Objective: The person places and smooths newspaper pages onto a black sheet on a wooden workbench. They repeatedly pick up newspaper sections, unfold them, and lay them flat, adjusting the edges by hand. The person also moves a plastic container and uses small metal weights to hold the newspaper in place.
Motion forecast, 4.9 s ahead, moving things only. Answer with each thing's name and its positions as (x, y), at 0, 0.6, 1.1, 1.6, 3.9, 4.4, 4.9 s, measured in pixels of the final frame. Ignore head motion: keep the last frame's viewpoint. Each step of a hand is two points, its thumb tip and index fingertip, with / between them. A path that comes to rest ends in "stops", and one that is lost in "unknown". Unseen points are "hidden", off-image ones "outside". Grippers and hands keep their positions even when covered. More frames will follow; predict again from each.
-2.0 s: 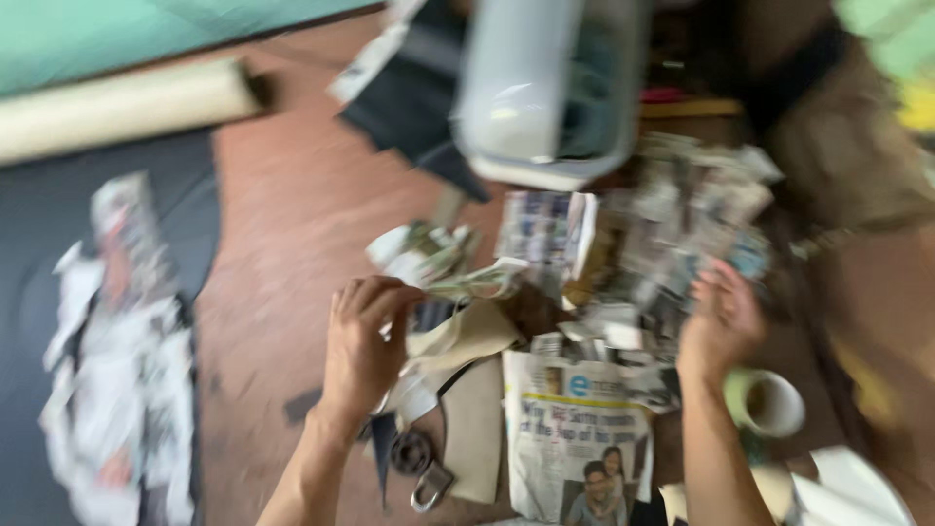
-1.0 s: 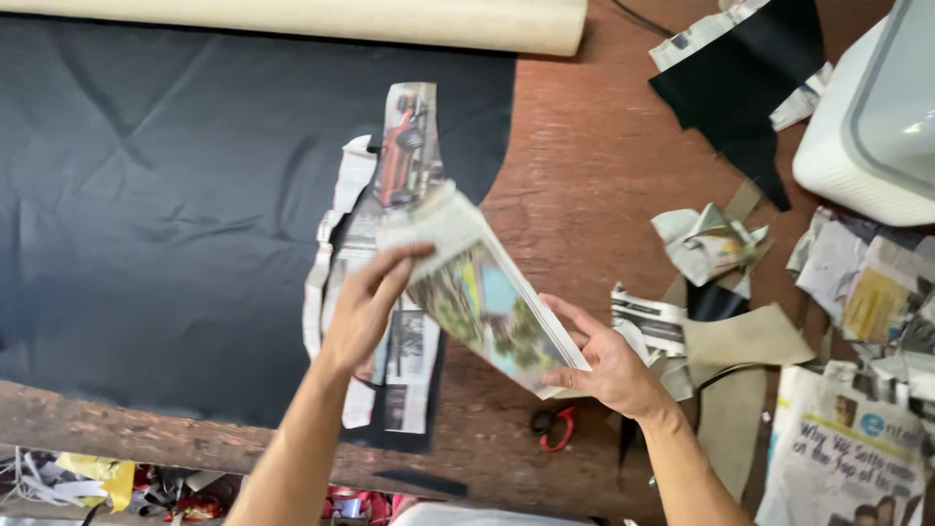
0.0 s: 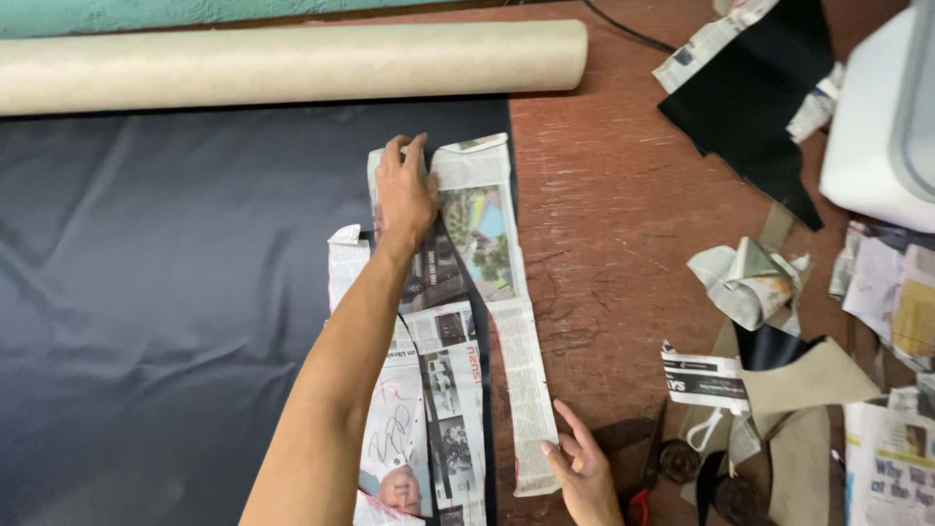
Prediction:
newspaper pattern piece with pool photo: (504, 292) (510, 305) (509, 305) (508, 311) (491, 276) stops
left hand: (433, 180)/(423, 142) (453, 196)/(451, 157) stops
right hand: (543, 445)/(555, 404) (541, 460)/(553, 419) (535, 461)/(550, 418) (534, 476)/(550, 428) (473, 482)/(493, 418) stops

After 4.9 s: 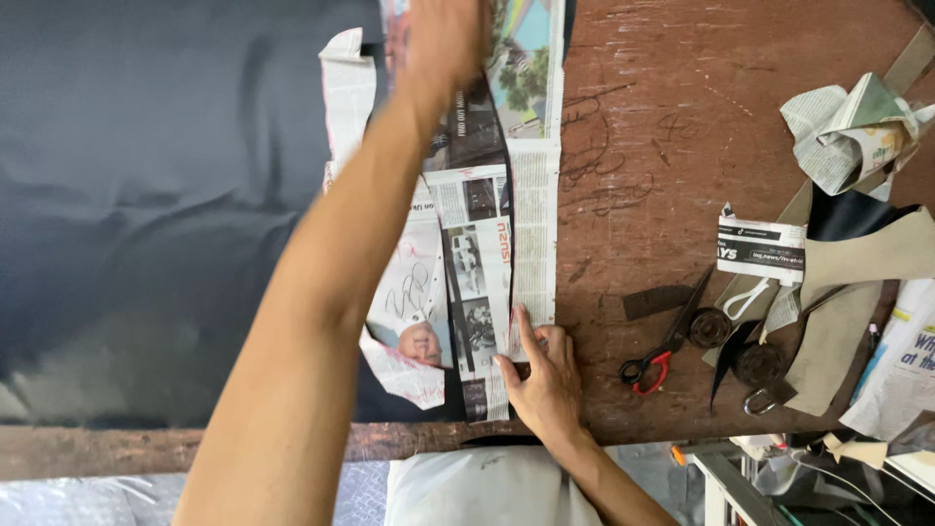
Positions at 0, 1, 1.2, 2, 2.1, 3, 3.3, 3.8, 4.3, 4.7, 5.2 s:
newspaper pattern piece with pool photo: (536, 134) (530, 188) (529, 186) (522, 182) (524, 181) (524, 158) (525, 150) stops
newspaper pattern piece with red car photo: (472, 181) (474, 151) (473, 151) (473, 153) (477, 152) (475, 159) (480, 147) stops
right hand: (496, 365)/(521, 306) (525, 367)/(521, 350) (526, 366)/(527, 357) (547, 372)/(528, 360) (543, 372)/(527, 361) (526, 345)/(529, 301) (529, 345)/(532, 302) (532, 341)/(534, 297) (534, 340)/(537, 296) (534, 342)/(533, 296) (537, 340)/(504, 312)

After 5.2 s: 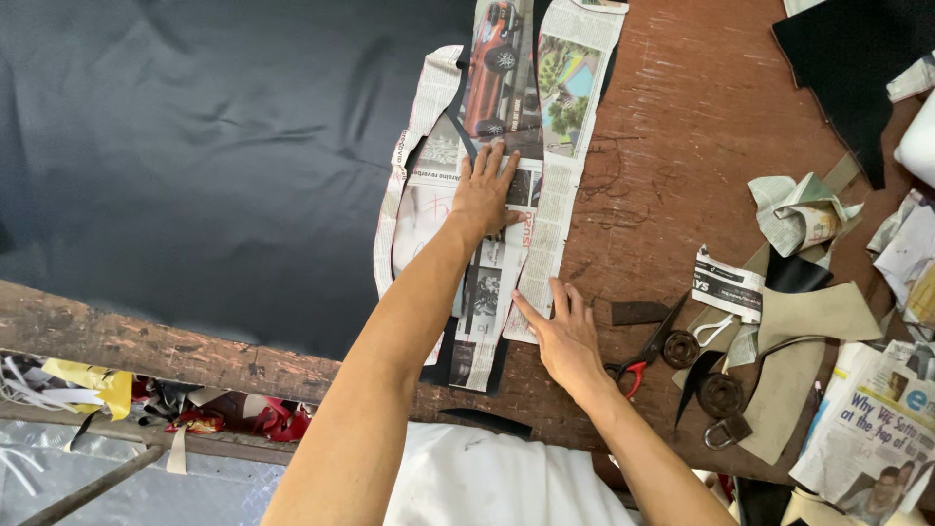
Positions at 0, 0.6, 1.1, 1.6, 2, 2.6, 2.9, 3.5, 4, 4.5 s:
narrow curved newspaper pattern strip: (394, 190) (390, 194) (393, 199) (395, 197) (390, 222) stops
left hand: (524, 221)/(514, 149) (435, 252)/(410, 216) (453, 273)/(420, 235) (439, 269)/(410, 233) (356, 281)/(331, 259) (352, 291)/(329, 269) unknown
right hand: (535, 328)/(513, 296) (533, 326)/(512, 295) (529, 322)/(508, 294) (528, 321)/(508, 291) (529, 319)/(508, 290) (530, 319)/(509, 288) (531, 319)/(509, 288) (531, 318)/(508, 288) (541, 295)/(542, 254) (559, 185)/(560, 147)

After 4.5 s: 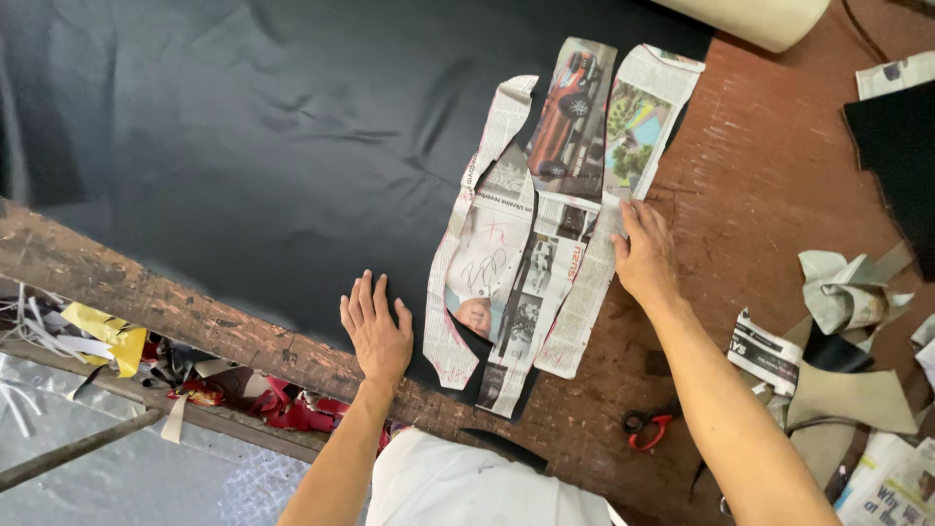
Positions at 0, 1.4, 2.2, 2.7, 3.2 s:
newspaper pattern piece with pool photo: (618, 205) (616, 314) (875, 520) outside outside
newspaper pattern piece with red car photo: (564, 218) (653, 276) (765, 452) outside outside
curved newspaper pattern piece with face photo: (491, 248) (493, 252) (812, 482) outside outside
left hand: (399, 301)/(380, 276) (492, 250)/(512, 195) (866, 505)/(903, 461) (869, 502)/(852, 473) (683, 475)/(674, 455)
right hand: (615, 238)/(623, 204) (687, 311)/(692, 272) outside/(875, 522) outside outside

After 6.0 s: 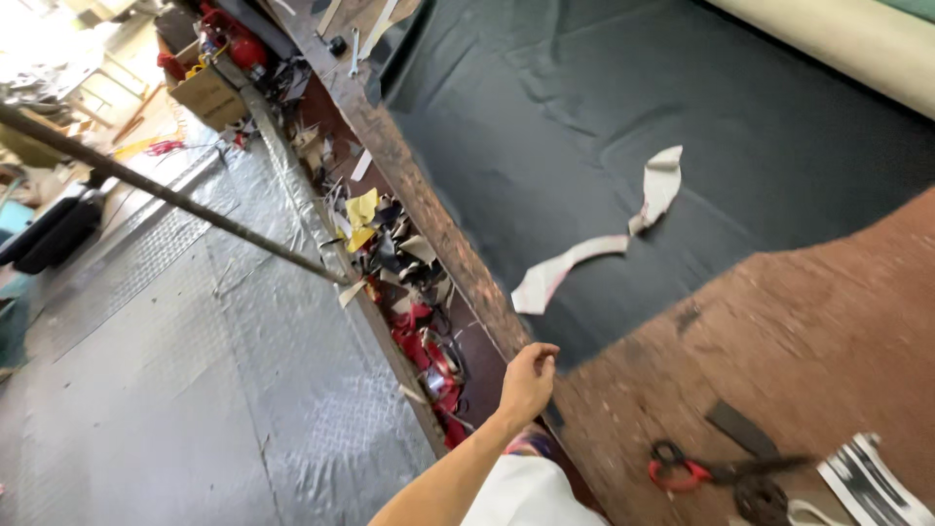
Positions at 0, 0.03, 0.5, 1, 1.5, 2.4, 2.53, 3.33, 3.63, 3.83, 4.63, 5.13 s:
narrow curved newspaper pattern strip: (611, 244) (611, 244) (611, 244) (605, 199) (565, 202) (589, 209) (591, 212) (610, 221) (608, 207) (621, 210) (624, 214) (644, 219)
left hand: (554, 358)/(557, 349) (550, 349)/(553, 340) (491, 272)/(512, 256) (518, 285)/(547, 253) (512, 270)/(536, 256) (514, 273)/(542, 263) (520, 272)/(549, 259) (694, 162)/(710, 153) (703, 173)/(728, 153) (716, 167)/(736, 155) (531, 270)/(559, 255) (510, 295)/(545, 266)

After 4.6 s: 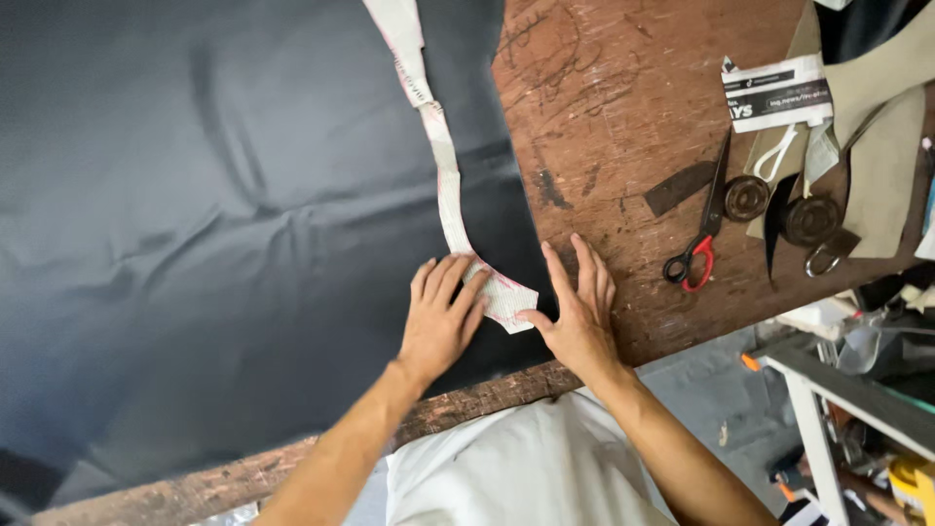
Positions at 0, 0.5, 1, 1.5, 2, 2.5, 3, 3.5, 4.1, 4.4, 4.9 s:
narrow curved newspaper pattern strip: (443, 153) (456, 128) stops
left hand: (487, 297)/(484, 260) (507, 327)/(484, 276) (522, 314)/(485, 264) (531, 309)/(486, 252) (533, 308)/(487, 248) (527, 308)/(482, 248) (520, 285)/(498, 250) (861, 96)/(880, 46) outside outside outside
right hand: (519, 314)/(548, 245) (637, 271)/(676, 232) (664, 278)/(698, 250) (662, 285)/(697, 256) (665, 280)/(699, 251) (659, 278)/(694, 249) (722, 275)/(758, 238) outside outside outside outside

